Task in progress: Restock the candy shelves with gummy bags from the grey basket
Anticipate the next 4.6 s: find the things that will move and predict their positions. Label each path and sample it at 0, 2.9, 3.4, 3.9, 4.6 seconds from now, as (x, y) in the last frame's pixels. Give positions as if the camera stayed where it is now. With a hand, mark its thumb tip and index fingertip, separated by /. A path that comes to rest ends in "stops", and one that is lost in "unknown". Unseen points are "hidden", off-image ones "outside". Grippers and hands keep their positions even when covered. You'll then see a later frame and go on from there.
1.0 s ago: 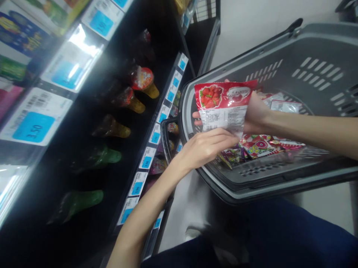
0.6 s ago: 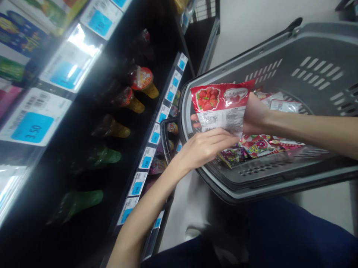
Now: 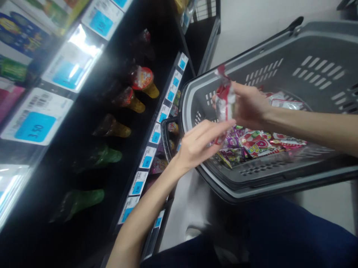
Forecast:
left hand: (219, 136)/(233, 121) (208, 110)/(204, 91) (210, 115)/(207, 99) (213, 110)/(210, 96) (211, 115)/(208, 96)

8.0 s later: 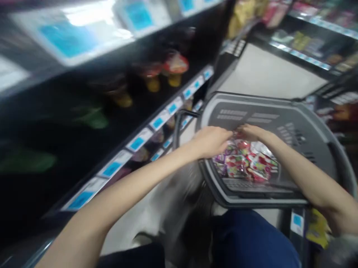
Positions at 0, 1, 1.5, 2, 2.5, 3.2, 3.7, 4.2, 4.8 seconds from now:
red strawberry gummy bag: hidden (261, 149) (260, 147) (249, 138) (238, 117) (226, 109) (226, 109) (227, 109) (233, 111)
left hand: (229, 142)/(231, 143) (233, 144)/(232, 145) (234, 145)/(233, 145) (230, 145)/(244, 135) (233, 105)/(230, 103) (216, 91)/(213, 99) (210, 86)/(216, 95) (209, 85)/(214, 95) (224, 91)/(226, 95)
right hand: (240, 137)/(237, 134) (262, 142)/(269, 143) (259, 140)/(259, 139) (247, 125)/(246, 125) (236, 117)/(231, 117) (227, 134)/(227, 136) (225, 134)/(228, 138) (226, 133)/(226, 136) (220, 133)/(240, 97)

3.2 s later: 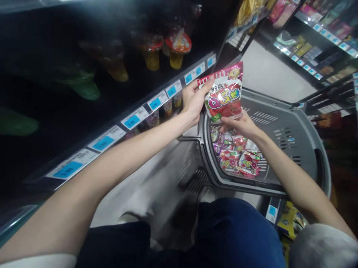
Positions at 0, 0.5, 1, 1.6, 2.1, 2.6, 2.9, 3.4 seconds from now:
red strawberry gummy bag: (224, 94) (224, 94) (224, 95) (230, 96) (249, 101) stops
left hand: (216, 72)/(213, 82) (211, 66)/(215, 79) (210, 64)/(213, 78) (224, 73)/(226, 80) (243, 130)/(254, 93) (243, 127)/(250, 78) (243, 129)/(250, 79) (241, 129)/(249, 79)
right hand: (221, 120)/(221, 123) (220, 119)/(222, 125) (220, 118)/(220, 123) (215, 117)/(239, 84) (273, 89)/(237, 84) (275, 89)/(234, 84) (270, 90)/(233, 87) (254, 96)/(232, 88)

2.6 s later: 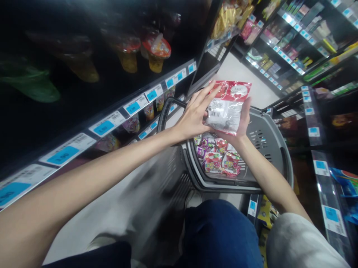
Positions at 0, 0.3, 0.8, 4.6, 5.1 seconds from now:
right hand: (245, 98)/(212, 92) (241, 99)/(211, 94) (229, 103)/(211, 95) unknown

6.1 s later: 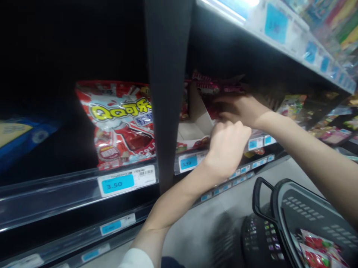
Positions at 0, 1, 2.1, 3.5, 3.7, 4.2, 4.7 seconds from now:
left hand: (237, 134)/(236, 137) (301, 242)/(300, 244) (315, 228)/(308, 205) (310, 233)/(304, 212) stops
right hand: (223, 114)/(213, 103) (294, 241)/(281, 231) (342, 219)/(330, 212) (355, 214)/(349, 215) (356, 214)/(348, 213) outside/(346, 213) (355, 213)/(345, 213)

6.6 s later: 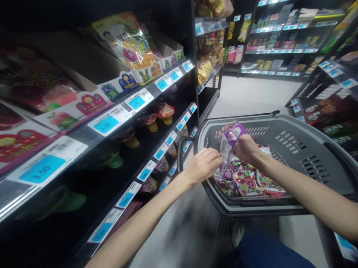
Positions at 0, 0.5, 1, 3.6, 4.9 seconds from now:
purple grape gummy bag: (229, 143) (222, 133) (216, 136) hidden hidden
left hand: (218, 163)/(222, 163) (214, 154)/(208, 135) (214, 155)/(212, 137) (217, 158)/(224, 142) (221, 160)/(224, 161)
right hand: (227, 132)/(226, 131) (230, 120)/(230, 120) (218, 131)/(224, 124) (161, 55)/(158, 52) (235, 162)/(230, 164)

